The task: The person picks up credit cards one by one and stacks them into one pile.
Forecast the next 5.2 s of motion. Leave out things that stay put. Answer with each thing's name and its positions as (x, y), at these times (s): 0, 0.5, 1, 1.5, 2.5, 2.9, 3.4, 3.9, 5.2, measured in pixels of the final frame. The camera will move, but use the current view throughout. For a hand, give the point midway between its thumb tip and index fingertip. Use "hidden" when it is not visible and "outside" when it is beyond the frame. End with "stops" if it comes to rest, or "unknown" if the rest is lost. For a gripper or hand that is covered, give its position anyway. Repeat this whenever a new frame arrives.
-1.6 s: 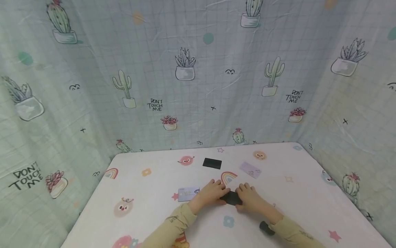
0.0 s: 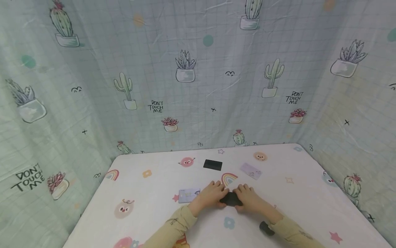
black credit card: (231, 199) (230, 199) (228, 199) (225, 198) (218, 197) (214, 196) (208, 196) (203, 196) (192, 197)
left hand: (226, 199) (224, 199) (221, 200) (219, 198) (211, 198) (206, 197) (202, 197) (197, 197) (186, 199)
right hand: (234, 201) (234, 201) (232, 201) (229, 199) (221, 197) (217, 197) (212, 196) (208, 196) (196, 198)

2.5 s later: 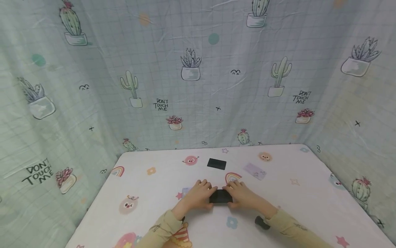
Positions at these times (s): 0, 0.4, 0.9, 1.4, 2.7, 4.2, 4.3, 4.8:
black credit card: (221, 196) (217, 195) (211, 195) (206, 194) (195, 196) (193, 193) stops
left hand: (214, 197) (209, 196) (205, 196) (200, 196) (189, 197) (186, 193) stops
right hand: (224, 197) (220, 196) (215, 196) (211, 195) (199, 197) (196, 194) stops

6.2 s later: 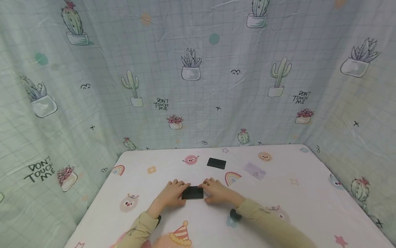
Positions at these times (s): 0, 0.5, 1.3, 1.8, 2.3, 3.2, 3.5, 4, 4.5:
left hand: (187, 193) (188, 192) (195, 180) (202, 174) (206, 169) (210, 165) stops
right hand: (200, 195) (205, 193) (221, 182) (227, 178) (230, 170) (222, 165) (220, 165) stops

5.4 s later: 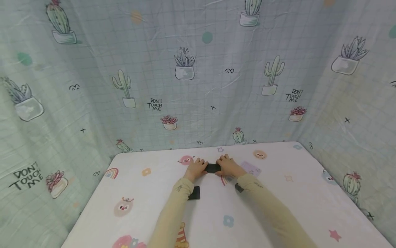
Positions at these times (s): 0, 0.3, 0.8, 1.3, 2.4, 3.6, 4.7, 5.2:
black credit card: (213, 168) (212, 168) (212, 169) (212, 169) (211, 169) (210, 174) (206, 183) (202, 185)
left hand: (207, 168) (207, 169) (206, 168) (207, 169) (206, 170) (204, 174) (199, 183) (195, 185)
right hand: (215, 169) (215, 170) (215, 169) (216, 169) (216, 171) (215, 175) (212, 184) (209, 187)

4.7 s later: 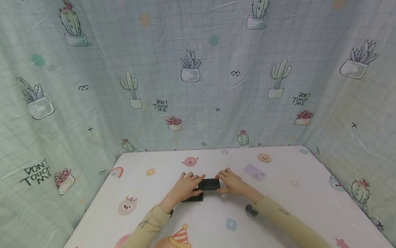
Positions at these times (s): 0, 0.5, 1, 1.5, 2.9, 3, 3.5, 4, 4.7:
black credit card: (209, 185) (206, 187) (201, 191) (198, 193) (192, 195) stops
left hand: (202, 184) (199, 187) (195, 191) (190, 195) (184, 197) stops
right hand: (215, 186) (212, 189) (208, 192) (204, 194) (198, 196) stops

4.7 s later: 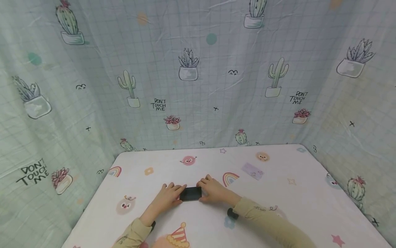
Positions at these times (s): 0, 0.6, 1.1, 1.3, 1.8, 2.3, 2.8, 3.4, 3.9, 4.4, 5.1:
left hand: (183, 195) (183, 195) (183, 194) (183, 195) (183, 194) (183, 195) (187, 195) (194, 194) (202, 194) (213, 193) (225, 185)
right hand: (197, 194) (197, 195) (196, 195) (196, 195) (197, 195) (203, 194) (213, 195) (225, 192) (229, 193) (236, 192) (246, 182)

